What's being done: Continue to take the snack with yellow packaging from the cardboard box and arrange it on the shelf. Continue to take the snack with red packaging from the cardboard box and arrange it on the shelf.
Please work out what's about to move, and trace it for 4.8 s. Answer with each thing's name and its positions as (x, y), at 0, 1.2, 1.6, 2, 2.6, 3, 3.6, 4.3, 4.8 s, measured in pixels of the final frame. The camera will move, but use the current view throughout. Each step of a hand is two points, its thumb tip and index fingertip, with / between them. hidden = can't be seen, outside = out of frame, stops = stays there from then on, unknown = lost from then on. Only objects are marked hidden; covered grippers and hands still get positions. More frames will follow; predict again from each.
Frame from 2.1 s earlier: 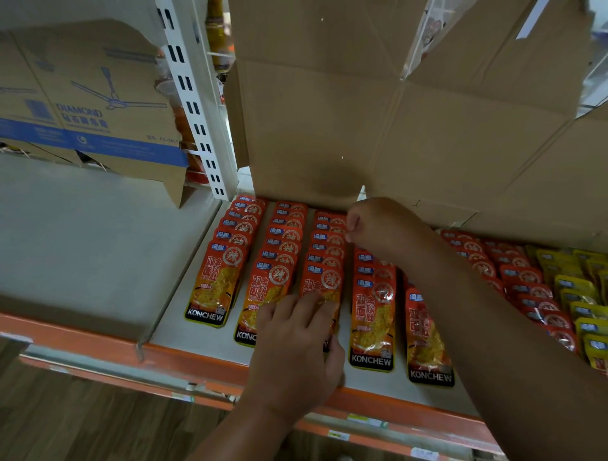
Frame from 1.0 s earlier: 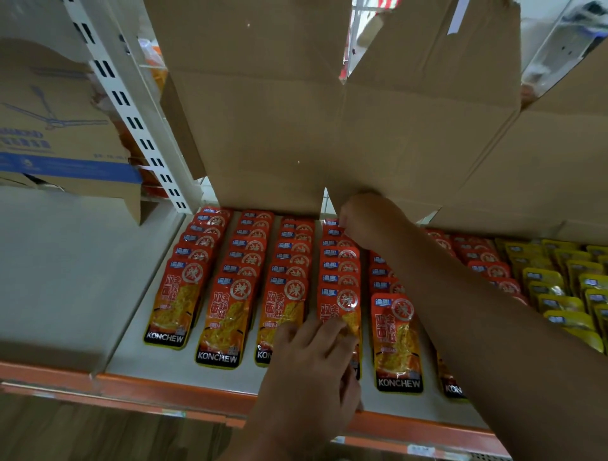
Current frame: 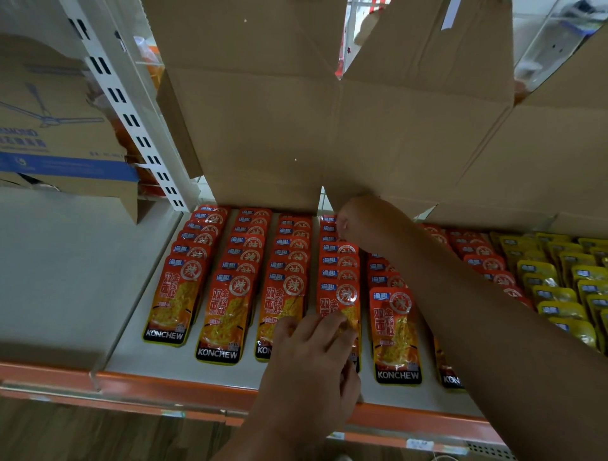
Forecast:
left hand: (356, 373)/(354, 337) (352, 369)/(350, 336) (421, 386)/(420, 351) (422, 386)/(419, 354) (421, 384)/(415, 353) (423, 384)/(415, 354) (423, 385)/(415, 356) (423, 386)/(417, 356) (424, 385)/(423, 355)
right hand: (340, 227)/(346, 226) (398, 216)/(395, 223) (399, 223)/(394, 228) (381, 231)/(382, 232) (384, 239)/(384, 241) (387, 259)/(388, 255) (389, 259)/(395, 258) (405, 255)/(410, 262) (464, 246)/(460, 252)

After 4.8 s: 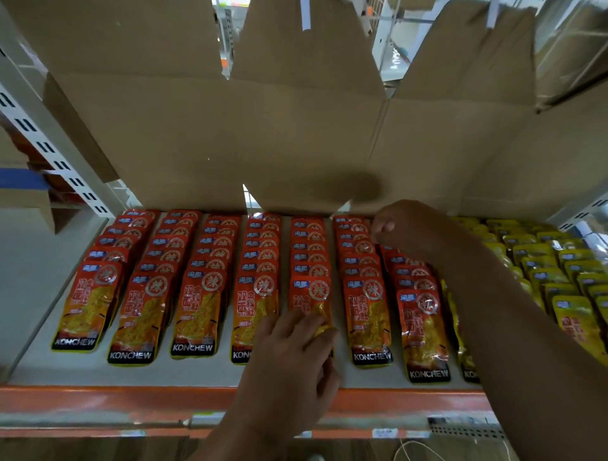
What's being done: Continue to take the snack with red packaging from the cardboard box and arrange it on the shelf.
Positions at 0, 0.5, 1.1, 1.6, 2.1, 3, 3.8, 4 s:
left hand: (333, 366)/(334, 338) (397, 361)/(393, 326) (396, 352)/(386, 324) stops
right hand: (376, 232)/(374, 238) (373, 223)/(374, 230) (357, 233)/(358, 228) (356, 231)/(357, 228) (356, 234)/(356, 227) (361, 249)/(361, 250) stops

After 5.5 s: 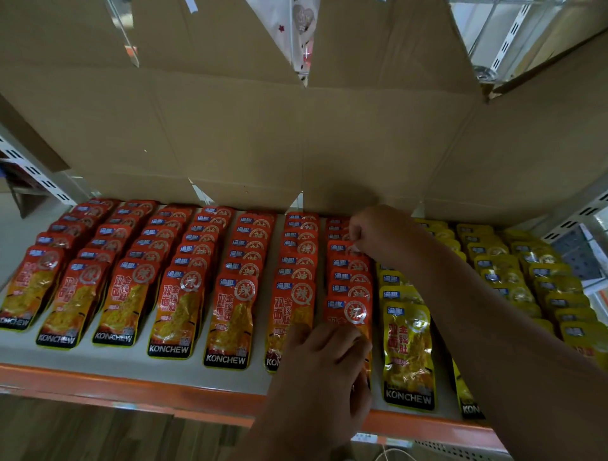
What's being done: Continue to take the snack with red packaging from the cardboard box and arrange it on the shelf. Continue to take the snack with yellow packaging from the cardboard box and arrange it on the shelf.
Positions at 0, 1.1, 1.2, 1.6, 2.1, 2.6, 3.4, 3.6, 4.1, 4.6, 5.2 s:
red snack packet: (344, 248) (340, 250) (340, 250) (339, 249) (340, 254) (339, 256) (341, 260) (341, 261) (342, 261) (345, 247) (345, 247)
right hand: (352, 242)/(353, 242) (345, 250)/(346, 260) (344, 250)/(346, 258) (339, 258)/(347, 260) (345, 264)/(346, 264) (344, 266)/(348, 270) (344, 286)/(351, 281) (347, 275)/(355, 281) (350, 270)/(357, 281) (344, 231)/(344, 228) (348, 231)/(347, 230)

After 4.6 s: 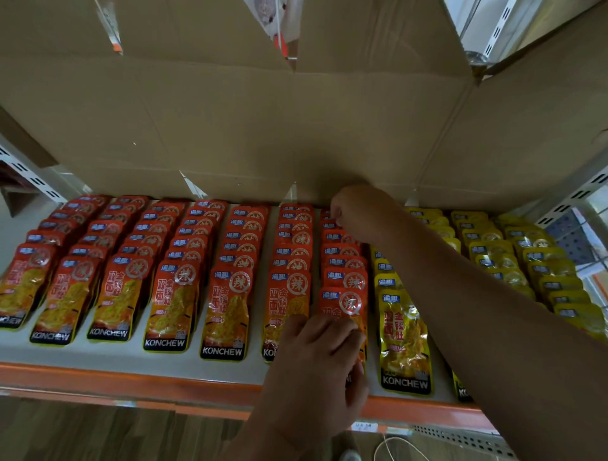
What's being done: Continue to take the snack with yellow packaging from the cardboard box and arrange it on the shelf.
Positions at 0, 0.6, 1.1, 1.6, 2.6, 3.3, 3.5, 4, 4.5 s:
right hand: (338, 221)/(338, 218) (342, 221)/(341, 220) (382, 219)/(378, 227) (341, 248)/(341, 247) (347, 221)/(346, 221) (344, 229)/(342, 222) (343, 230)/(341, 221) (339, 242)/(341, 244) (342, 240)/(344, 240)

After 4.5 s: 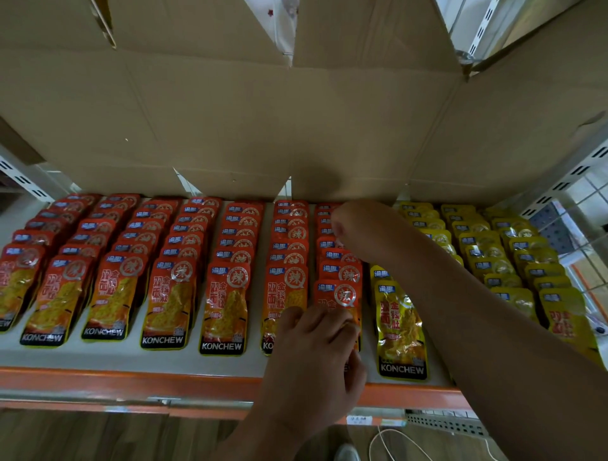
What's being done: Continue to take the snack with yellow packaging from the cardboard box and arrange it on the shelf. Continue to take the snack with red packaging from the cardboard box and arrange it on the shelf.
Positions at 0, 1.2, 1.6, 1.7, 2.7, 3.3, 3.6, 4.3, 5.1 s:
red snack packet: (331, 232) (328, 241) (327, 241) (327, 241) (328, 245) (330, 245) (329, 246) (335, 239) (335, 239)
left hand: (358, 356)/(356, 338) (360, 356)/(357, 335) (360, 356)/(358, 334) (360, 356)/(358, 334) (361, 360)/(361, 331) (361, 362)/(361, 335) (360, 361)/(360, 335) (360, 362)/(361, 333) (417, 367)/(419, 339)
right hand: (338, 234)/(340, 234) (336, 246)/(341, 249) (333, 246)/(333, 249) (330, 243)/(334, 247) (343, 250)/(348, 258) (342, 248)/(352, 260) (342, 243)/(339, 252) (348, 232)/(350, 237) (406, 212)/(406, 218)

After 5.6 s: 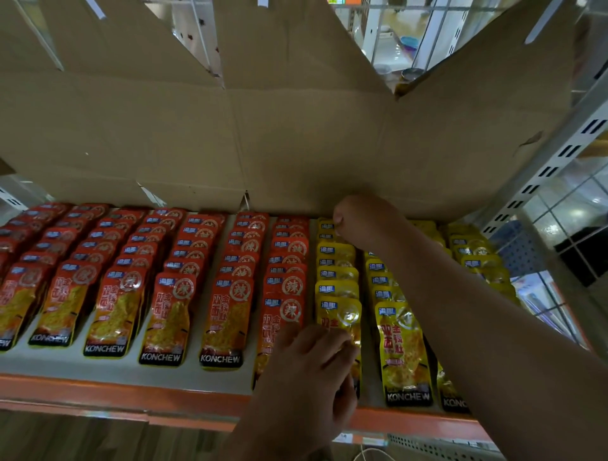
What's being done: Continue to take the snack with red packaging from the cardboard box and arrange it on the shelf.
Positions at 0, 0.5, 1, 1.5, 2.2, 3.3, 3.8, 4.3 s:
left hand: (349, 386)/(356, 353) (351, 385)/(356, 355) (349, 380)/(354, 351) (358, 394)/(370, 362) (429, 400)/(429, 376) (422, 389)/(417, 366) (424, 391)/(418, 365) (466, 405)/(468, 375)
right hand: (342, 226)/(343, 229) (342, 227)/(342, 229) (344, 223)/(342, 225) (373, 238)/(374, 231) (412, 232)/(406, 233) (386, 233)/(376, 230) (389, 234)/(376, 225) (451, 225)/(440, 225)

